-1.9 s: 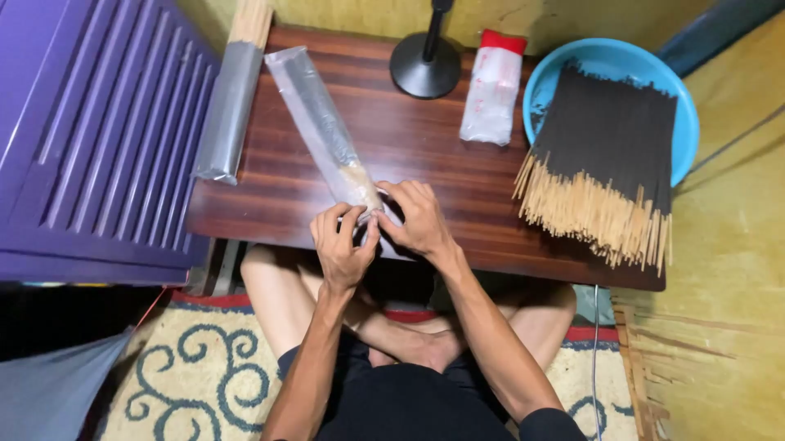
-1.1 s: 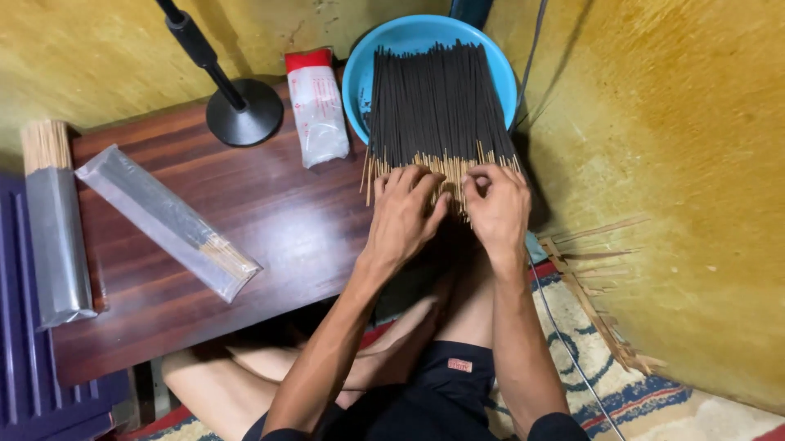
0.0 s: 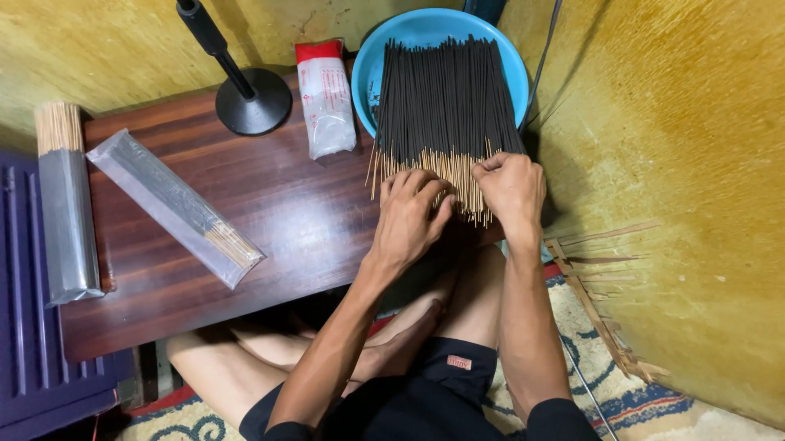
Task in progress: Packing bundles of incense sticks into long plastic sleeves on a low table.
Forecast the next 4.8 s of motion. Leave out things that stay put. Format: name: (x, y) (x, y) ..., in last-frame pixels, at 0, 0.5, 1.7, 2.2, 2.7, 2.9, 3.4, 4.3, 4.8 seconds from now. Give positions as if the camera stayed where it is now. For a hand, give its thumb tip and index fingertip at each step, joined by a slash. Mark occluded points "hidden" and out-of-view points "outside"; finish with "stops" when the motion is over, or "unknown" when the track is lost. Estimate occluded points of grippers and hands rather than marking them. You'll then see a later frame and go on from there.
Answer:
clear plastic sleeve partly filled with incense sticks: (177, 208) (177, 208) (177, 208) (168, 208) (159, 195) (148, 192) (136, 193) (128, 198) (123, 201)
single black incense stick: hidden hidden (280, 196) (251, 237) (254, 243) (256, 251) (271, 283) (241, 290) (217, 265)
left hand: (452, 199)/(450, 191) (449, 202)/(449, 194) (177, 249)/(165, 232) (167, 225)/(140, 204) (157, 211)/(132, 191) (146, 214)/(121, 187) (219, 263)/(206, 251) (200, 260)/(196, 259) (196, 260)/(194, 260)
right hand: (480, 167)/(482, 172) (479, 166)/(482, 172) (333, 264)/(331, 260) (308, 280)/(305, 280) (305, 284)/(303, 281) (307, 298)/(306, 294) (322, 334)/(323, 334) (290, 319)/(288, 320) (265, 299)/(266, 297)

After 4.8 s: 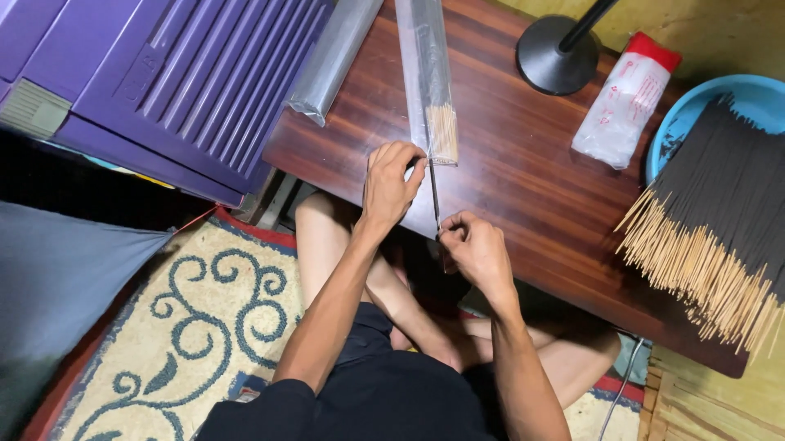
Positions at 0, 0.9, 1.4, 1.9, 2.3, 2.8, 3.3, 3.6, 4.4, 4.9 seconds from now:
single black incense stick: (433, 178) (426, 100) hidden hidden hidden hidden hidden hidden hidden hidden
left hand: (425, 161)/(424, 160) (427, 161)/(427, 158) (427, 162)/(426, 162) (426, 164)/(426, 164) (426, 164)/(426, 164) (430, 162)/(428, 162) (430, 163)/(428, 162) (418, 165)/(427, 162) (732, 310)/(736, 293) (722, 316)/(728, 299)
right hand: (446, 237)/(443, 234) (437, 212)/(431, 189) (435, 186)/(430, 174) (434, 171)/(433, 164) (438, 166)/(440, 157) (440, 165)/(444, 158) (446, 173)/(448, 159) (478, 194)/(475, 203) (743, 303)/(741, 309) (768, 312)/(753, 309)

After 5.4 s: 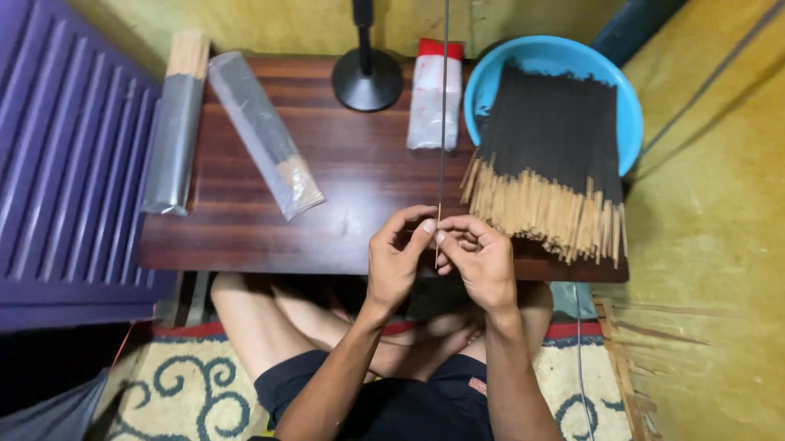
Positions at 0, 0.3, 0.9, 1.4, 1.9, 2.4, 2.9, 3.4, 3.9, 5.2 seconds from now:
clear plastic sleeve partly filled with incense sticks: (265, 135) (265, 135) (265, 135) (265, 135) (270, 131) (276, 134) (274, 132) (272, 131) (274, 134) (266, 117)
single black incense stick: (443, 129) (345, 139) (315, 169) (314, 178) (317, 229) (337, 283) (324, 258) (284, 190) (269, 174) hidden
left hand: (432, 225)/(435, 210) (364, 234)/(366, 230) (334, 257)/(333, 249) (334, 261)/(330, 251) (286, 219)/(277, 210) (286, 202)/(283, 202) (284, 201)/(280, 202) (284, 201)/(281, 202) (280, 199)/(279, 201) (276, 201)/(276, 200)
right hand: (441, 234)/(441, 226) (376, 249)/(376, 239) (341, 269)/(343, 262) (338, 272)/(339, 264) (361, 302)/(353, 294) (375, 353)/(369, 353) (360, 315)/(353, 312) (315, 247)/(313, 239) (310, 245)/(296, 218) (291, 206)/(292, 202)

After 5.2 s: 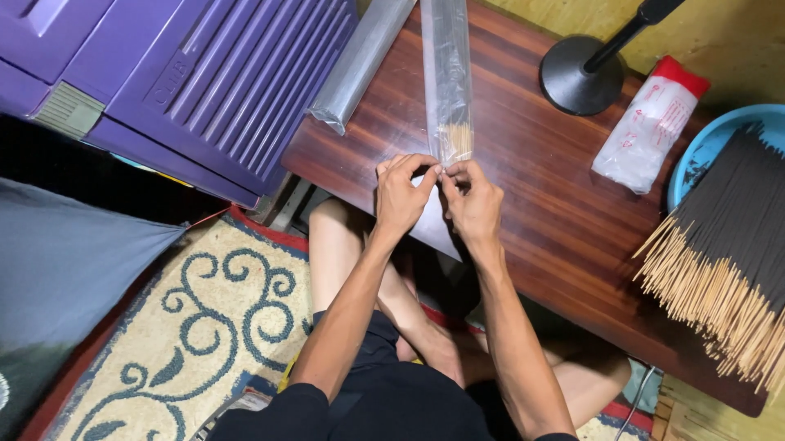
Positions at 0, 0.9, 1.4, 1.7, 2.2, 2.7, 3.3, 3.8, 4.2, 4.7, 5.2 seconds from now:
clear plastic sleeve partly filled with incense sticks: (449, 76) (446, 84) (447, 88) (448, 89) (451, 94) stops
left hand: (437, 169)/(438, 168) (436, 170)/(438, 168) (438, 173)/(441, 170) (438, 168)/(443, 161) (445, 174)/(444, 155) (444, 176)/(444, 153) (446, 178)/(446, 173) stops
right hand: (445, 179)/(448, 175) (443, 180)/(450, 169) (446, 180)/(451, 168) (445, 180)/(452, 170) (476, 185)/(477, 176) (469, 196)/(471, 172) (459, 181)/(466, 169) (455, 183)/(466, 171) (464, 186)/(469, 172) stops

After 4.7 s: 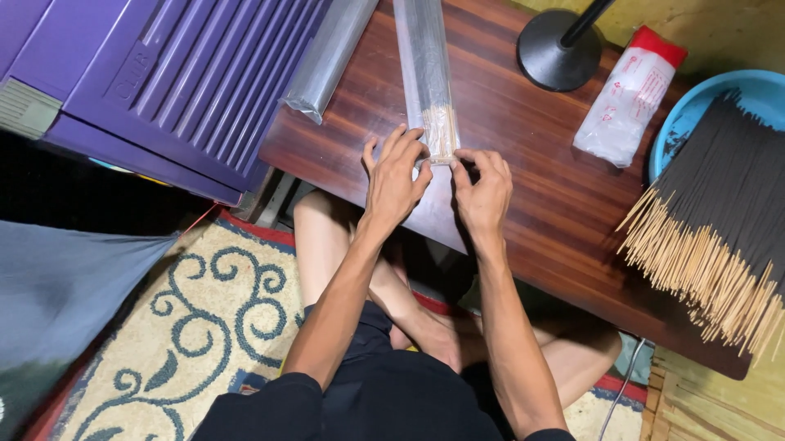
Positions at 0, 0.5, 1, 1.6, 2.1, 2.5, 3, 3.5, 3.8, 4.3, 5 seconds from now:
clear plastic sleeve partly filled with incense sticks: (427, 72) (426, 75) (427, 78) (428, 80) (430, 79) (431, 79) (426, 76) (424, 79) (433, 78) (439, 79) (442, 79)
left hand: (427, 165)/(426, 160) (430, 162)/(427, 160) (429, 167)/(423, 161) (422, 163)/(425, 155) (430, 165)/(427, 158) (429, 162)/(430, 159) (399, 114)/(405, 107) (398, 47)/(399, 32) (408, 52)/(403, 29) (420, 42)/(415, 23) (425, 45)/(416, 21)
right hand: (452, 165)/(455, 155) (447, 170)/(452, 156) (450, 172)/(450, 160) (448, 171)/(452, 157) (449, 175)/(443, 171) (440, 176)/(431, 167) (436, 176)/(429, 166) (448, 176)/(446, 165) (464, 172)/(459, 161) (459, 159)/(470, 144) (459, 166)/(459, 157)

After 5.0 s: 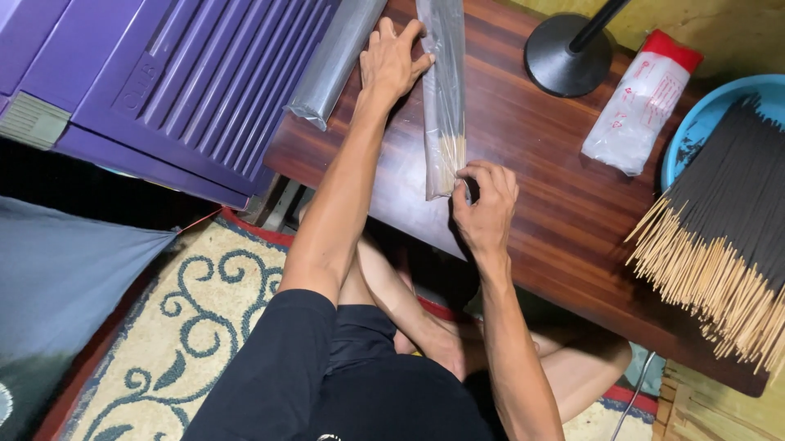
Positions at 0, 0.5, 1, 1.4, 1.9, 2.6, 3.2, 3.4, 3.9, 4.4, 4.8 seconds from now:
left hand: (428, 57)/(419, 32) (428, 85)/(424, 59) (420, 66)/(424, 47) (421, 51)/(414, 15) (417, 14)/(412, 8) (420, 36)/(420, 25) (433, 60)/(427, 25) (432, 80)/(424, 25) (432, 102)/(428, 21) (434, 110)/(429, 22) (422, 99)/(417, 54)
right hand: (458, 184)/(459, 174) (457, 183)/(466, 165) (456, 188)/(457, 171) (452, 188)/(454, 170) (452, 186)/(452, 170) (467, 181)/(476, 159) (467, 180)/(471, 164) (468, 180)/(470, 166) stops

